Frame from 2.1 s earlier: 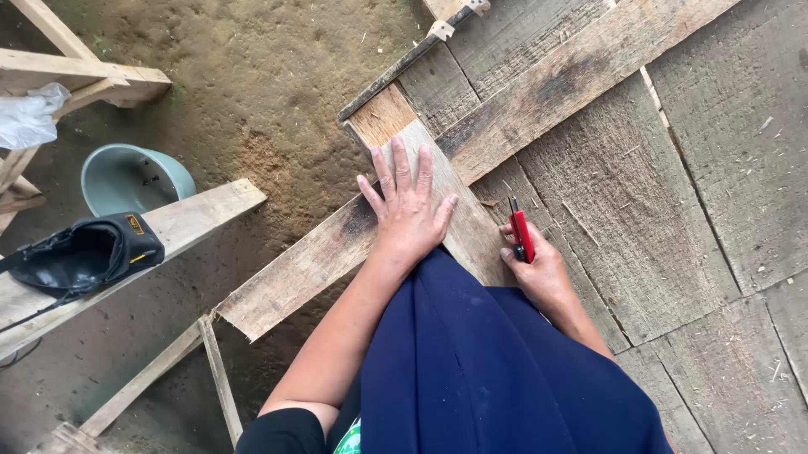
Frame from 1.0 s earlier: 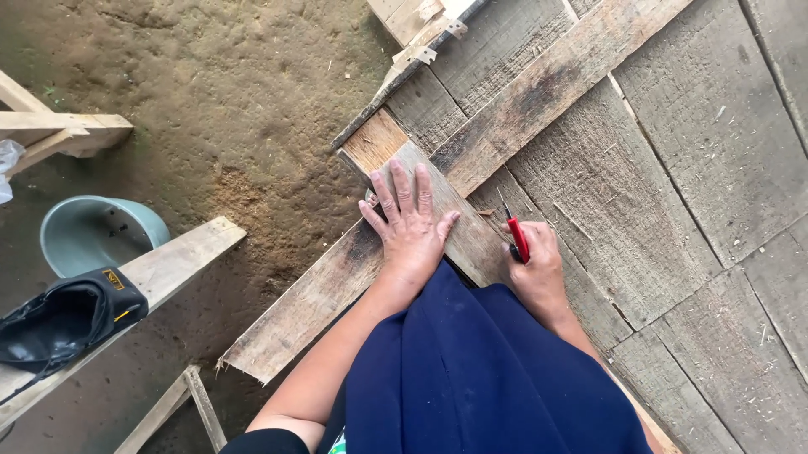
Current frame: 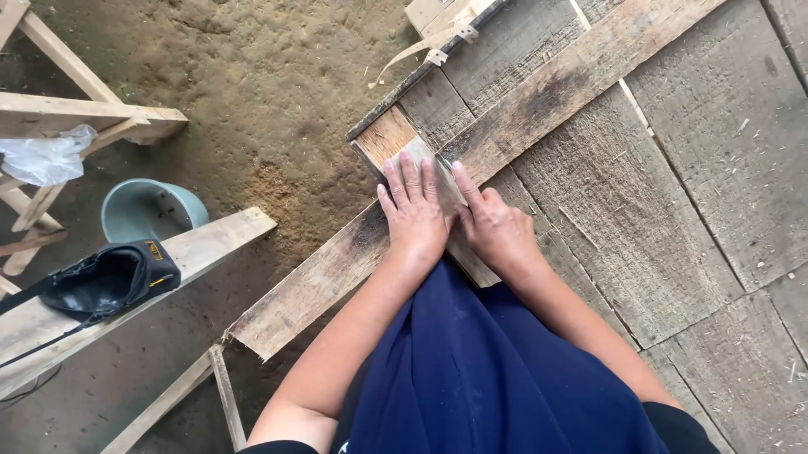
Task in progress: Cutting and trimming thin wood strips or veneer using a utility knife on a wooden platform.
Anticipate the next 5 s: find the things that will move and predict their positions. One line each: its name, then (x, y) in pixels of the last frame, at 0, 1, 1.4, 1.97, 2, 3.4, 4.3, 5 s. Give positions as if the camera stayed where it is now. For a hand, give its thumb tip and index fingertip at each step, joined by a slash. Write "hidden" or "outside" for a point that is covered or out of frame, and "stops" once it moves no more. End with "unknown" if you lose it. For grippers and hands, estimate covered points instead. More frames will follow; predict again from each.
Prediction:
red utility knife: (449, 170) (445, 171) (459, 187) (478, 193) (480, 191) (467, 197) (447, 172) (483, 204)
left hand: (458, 216)/(425, 162) (457, 210)/(421, 154) (458, 209)/(421, 152) (459, 204)/(421, 150) (459, 203)/(421, 149) (457, 206)/(419, 153) (456, 202)/(418, 149) (459, 198)/(424, 144)
right hand: (460, 211)/(454, 169) (460, 213)/(449, 169) (481, 227)/(465, 183) (496, 237)/(487, 194) (496, 234)/(489, 189) (490, 240)/(477, 199) (468, 214)/(452, 172) (501, 247)/(491, 210)

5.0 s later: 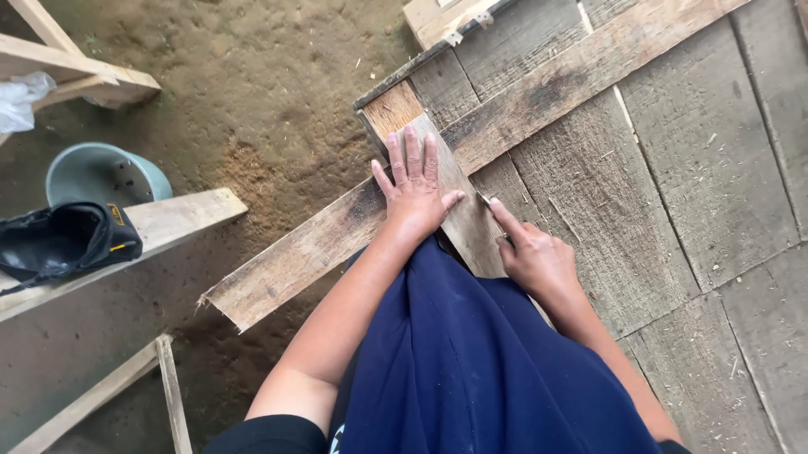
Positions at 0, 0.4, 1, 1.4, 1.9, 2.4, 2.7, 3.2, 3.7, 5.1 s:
red utility knife: (486, 201) (495, 207) (649, 278) (737, 357) (721, 403) (634, 310) (587, 227) (585, 208) (580, 217) (580, 208)
short pale wood strip: (466, 214) (469, 223) (609, 271) (697, 340) (669, 365) stops
long weathered wood strip: (505, 121) (505, 121) (488, 142) (535, 203) (571, 211) (580, 211) stops
left hand: (459, 196)/(428, 139) (469, 199)/(437, 135) (456, 188)/(452, 132) (458, 246)/(475, 185) (542, 216)/(595, 184) (550, 212)/(567, 163) (545, 210)/(564, 162) stops
right hand: (501, 243)/(493, 207) (482, 236)/(494, 220) (620, 295)/(630, 289) (697, 356)/(708, 357) (691, 381)/(711, 399) (639, 299)/(641, 297) (586, 232)/(586, 227) (583, 213)/(586, 213) (576, 226)/(576, 229) (577, 215)/(578, 221)

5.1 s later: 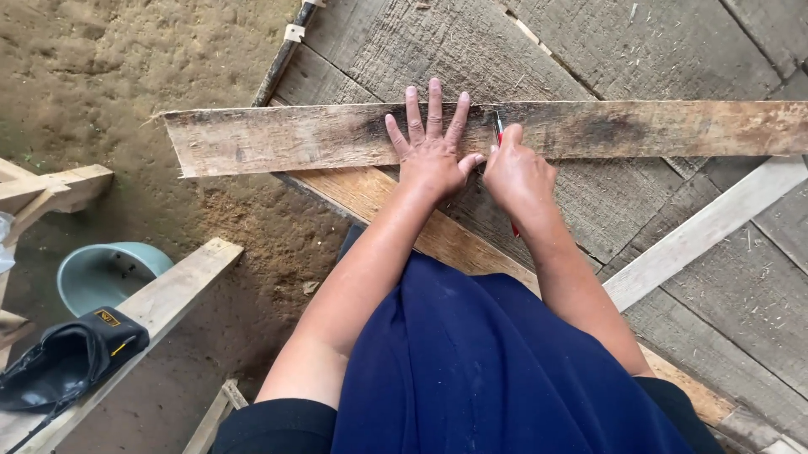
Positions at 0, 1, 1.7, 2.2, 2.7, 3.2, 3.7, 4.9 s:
red utility knife: (500, 136) (524, 167) (509, 142) (508, 169) (511, 150) (493, 122) (500, 154) (503, 129)
right hand: (500, 146)/(508, 149) (502, 182)/(518, 175) (495, 158)/(509, 156) (493, 187)/(507, 185) (504, 172)/(514, 173) (494, 145)/(508, 144) (494, 177)/(508, 178) (495, 152)/(509, 150)

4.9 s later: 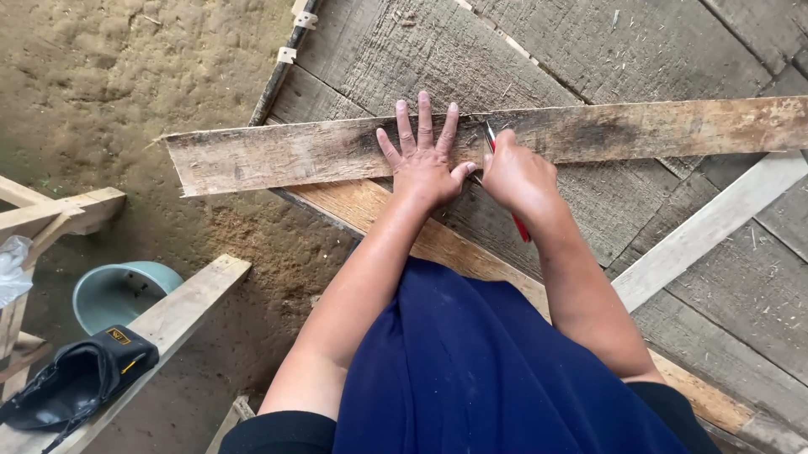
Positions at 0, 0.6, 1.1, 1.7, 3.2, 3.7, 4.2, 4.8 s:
red utility knife: (492, 144) (492, 177) (511, 222) (516, 259) stops
long weathered wood strip: (515, 135) (515, 135) (515, 135) (516, 167) (712, 165) (619, 123) (416, 90) (392, 130)
short stained wood offcut: hidden hidden hidden hidden (336, 186) (353, 114) stops
left hand: (470, 164)/(450, 106) (470, 164)/(448, 107) (466, 151)/(441, 91) (463, 184)/(436, 186) (485, 136)/(459, 135) (533, 116)/(541, 96) (449, 117)/(440, 102) (414, 150)/(406, 136)
right hand: (490, 159)/(504, 155) (491, 187)/(501, 188) (503, 225)/(515, 213) (562, 150)/(550, 151) (610, 194)/(613, 205) (518, 221)/(518, 202) (538, 219)/(538, 195) (515, 182)/(510, 156)

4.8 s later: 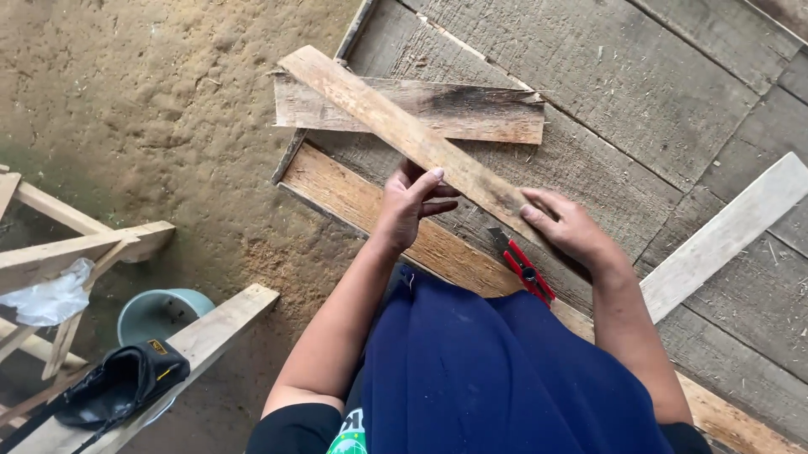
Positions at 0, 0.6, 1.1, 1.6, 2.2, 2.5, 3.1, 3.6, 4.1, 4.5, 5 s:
long weathered wood strip: (423, 149) (351, 139) (338, 149) (333, 144) (381, 136) (354, 159) (456, 122) (442, 45) (456, 11) stops
short stained wood offcut: (410, 108) (410, 108) (399, 82) (414, 109) (552, 109) stops
left hand: (438, 171)/(431, 162) (358, 132)/(345, 141) (341, 149)/(335, 151) (369, 154)/(351, 149) (391, 184)/(381, 157) (404, 191)/(394, 175) (391, 167)/(395, 156) (411, 190)/(409, 172) (412, 196)/(412, 185) (406, 191)/(402, 180) (404, 189)/(395, 174)
right hand: (522, 213)/(519, 193) (449, 187)/(432, 187) (449, 139)/(456, 75) (477, 163)/(487, 97) (497, 219)/(492, 172) (499, 215)/(488, 200) (465, 181)/(485, 170) (444, 78)/(453, 65) (462, 37)/(491, 2) (467, 32)/(494, 1) (459, 45)/(486, 10)

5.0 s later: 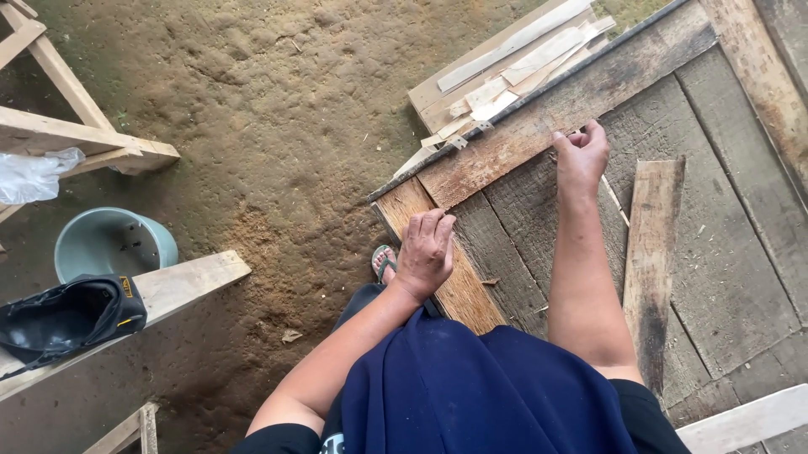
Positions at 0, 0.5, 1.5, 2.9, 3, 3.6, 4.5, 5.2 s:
red utility knife: (540, 356) (540, 356) (540, 356) (540, 356) (540, 356) (540, 356) (545, 311) (658, 401)
long weathered wood strip: (568, 103) (566, 117) (568, 104) (548, 79) stops
short stained wood offcut: (650, 271) (650, 271) (650, 271) (651, 240) (654, 244) (545, 230) (517, 262) (589, 288)
left hand: (451, 234)/(453, 218) (448, 226)/(449, 204) (437, 205)/(458, 173) (448, 178)/(455, 148) (470, 204)/(483, 180) (498, 240)/(491, 239) (462, 224)/(454, 222) (503, 222)/(494, 218)
right hand: (554, 136)/(589, 122) (562, 160)/(576, 146) (543, 126)/(583, 92) (599, 272)/(645, 252) (599, 271)/(653, 250) (523, 284)/(568, 254) (528, 329)/(549, 309) (610, 380)/(632, 398)

